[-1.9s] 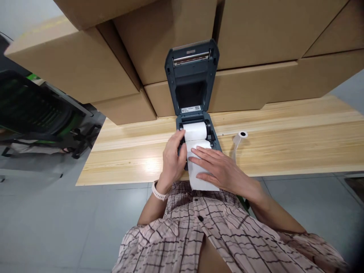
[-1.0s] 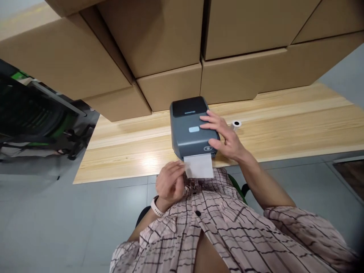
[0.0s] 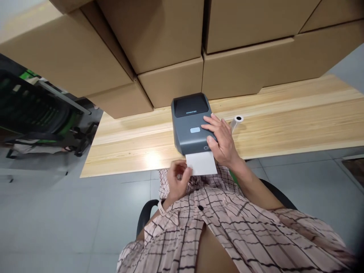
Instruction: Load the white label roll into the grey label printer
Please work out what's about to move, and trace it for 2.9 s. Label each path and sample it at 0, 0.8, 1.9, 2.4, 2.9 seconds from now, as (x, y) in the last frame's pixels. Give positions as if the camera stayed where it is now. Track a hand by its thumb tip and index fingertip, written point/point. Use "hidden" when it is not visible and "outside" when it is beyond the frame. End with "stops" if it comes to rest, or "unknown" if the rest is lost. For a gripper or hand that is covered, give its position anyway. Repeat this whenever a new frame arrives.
grey label printer with hinged lid: (192, 124) (193, 127) (189, 104) stops
large wide white label roll: hidden hidden (191, 119) (191, 120) (214, 97)
left hand: (189, 163)/(185, 159) (169, 147)/(168, 134) (183, 125)/(176, 110) (179, 126)/(173, 114) (178, 127)/(175, 114)
right hand: (208, 136)/(199, 128) (218, 136)/(216, 116) (189, 43)/(200, 9) (189, 129)/(181, 114) (217, 114)/(196, 82)

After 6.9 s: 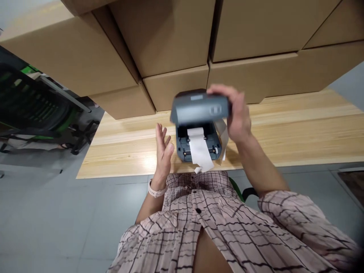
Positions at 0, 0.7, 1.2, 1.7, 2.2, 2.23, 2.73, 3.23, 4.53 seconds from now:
grey label printer with hinged lid: hidden (196, 130) (196, 131) (195, 129) (198, 119) (198, 118) (194, 109) stops
small narrow white paper roll: (196, 133) (196, 133) (196, 133) (196, 133) (196, 133) (196, 133) (195, 130) (229, 127) hidden
left hand: (175, 144)/(161, 122) (190, 160)/(177, 139) (196, 165)/(198, 167) (170, 154)/(167, 140) (176, 127)/(172, 116) (179, 126)/(172, 114) (187, 128)/(178, 112) (182, 130)/(176, 112) (182, 131)/(170, 111)

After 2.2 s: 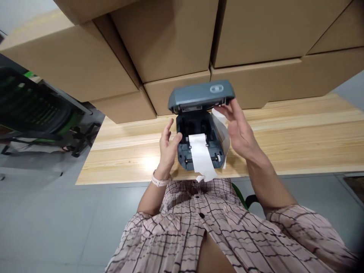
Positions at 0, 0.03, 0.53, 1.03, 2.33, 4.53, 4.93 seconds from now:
grey label printer with hinged lid: (200, 125) (200, 125) (195, 115) (195, 115) (195, 115) (196, 114) (198, 136)
large wide white label roll: (220, 116) (220, 116) (220, 116) (220, 116) (214, 112) (195, 131) (195, 131)
small narrow white paper roll: (197, 140) (197, 140) (196, 136) (232, 135) hidden (244, 135) (244, 135)
left hand: (177, 133)/(173, 121) (181, 132)/(173, 119) (188, 134)/(179, 117) (183, 135)/(176, 117) (183, 136)/(170, 116) (197, 177)/(204, 170) (181, 151)/(168, 134)
right hand: (230, 133)/(228, 99) (229, 126)/(227, 93) (194, 129)/(188, 127) (236, 139)/(222, 122) (209, 133)/(201, 119) (238, 41)/(207, 44) (218, 148)/(204, 140)

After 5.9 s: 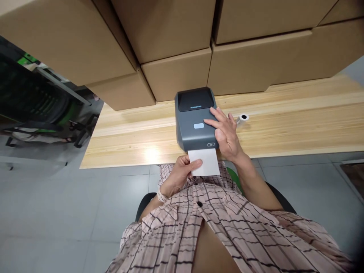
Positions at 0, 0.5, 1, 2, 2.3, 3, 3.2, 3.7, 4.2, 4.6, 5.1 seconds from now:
grey label printer with hinged lid: (197, 119) (197, 118) (197, 116) (194, 96) stops
large wide white label roll: (194, 113) (194, 113) (194, 113) (194, 113) (193, 115) (234, 83) (224, 95) stops
small narrow white paper roll: (243, 118) (243, 118) (243, 118) (243, 118) (243, 118) (243, 118) (243, 118) (243, 113) (285, 157) (192, 117) (193, 118)
left hand: (204, 160)/(201, 165) (172, 144)/(176, 151) (180, 148)/(174, 129) (181, 122)/(175, 104) (180, 122)/(169, 102) (180, 123)/(169, 102) (180, 122)/(171, 102) (180, 122)/(173, 101) (180, 122)/(177, 104) (180, 122)/(178, 104) (183, 120)/(179, 104)
right hand: (216, 130)/(202, 123) (198, 143)/(193, 130) (217, 147)/(221, 118) (191, 93)/(187, 80) (189, 123)/(179, 103) (228, 95)/(232, 52) (218, 100)/(224, 73) (243, 113)/(234, 107) (240, 158)/(221, 136) (191, 126)/(183, 117) (200, 145)/(189, 140)

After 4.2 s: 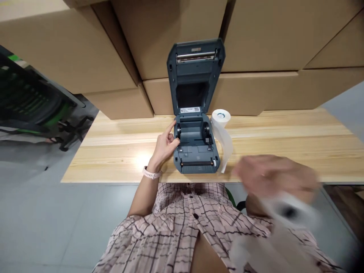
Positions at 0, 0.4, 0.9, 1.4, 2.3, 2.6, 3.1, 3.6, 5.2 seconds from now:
grey label printer with hinged lid: (194, 118) (194, 118) (194, 118) (194, 118) (199, 135) (196, 140) (196, 141) (196, 141) (197, 130)
small narrow white paper roll: (290, 212) (191, 143) (191, 145) (195, 144) hidden hidden hidden hidden (194, 142)
left hand: (178, 140)/(176, 121) (178, 140)/(177, 121) (181, 139)/(178, 122) (183, 139)/(177, 123) (167, 160)/(161, 140) (190, 155)/(175, 131) (187, 180)/(174, 163) (193, 181)/(194, 178) (185, 136)/(173, 109)
right hand: (239, 192)/(220, 165) (189, 147)/(181, 135) (198, 168)/(186, 162) (197, 168)/(187, 162) (230, 126)/(212, 118) (211, 156)/(205, 144) (209, 155)/(207, 149) (210, 157)/(199, 150) (191, 143)/(192, 144)

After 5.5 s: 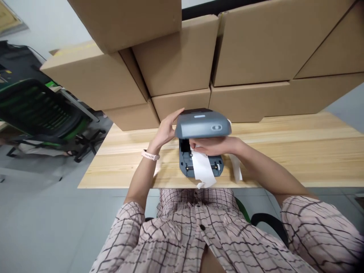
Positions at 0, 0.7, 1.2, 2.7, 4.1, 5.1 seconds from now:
grey label printer with hinged lid: (201, 139) (198, 126) stops
large wide white label roll: (223, 126) (223, 126) (223, 126) (219, 126) (197, 141) (197, 141)
small narrow white paper roll: (198, 150) (198, 145) (198, 147) (246, 141) stops
left hand: (188, 130)/(185, 111) (183, 107)/(179, 103) (188, 141)/(180, 126) (183, 147)/(181, 126) (184, 146)/(181, 127) (208, 184)/(213, 166)
right hand: (196, 145)/(196, 146) (195, 148)/(196, 150) (196, 148)/(194, 149) (220, 135)/(210, 124) (200, 179)/(192, 162) (229, 72)/(222, 64)

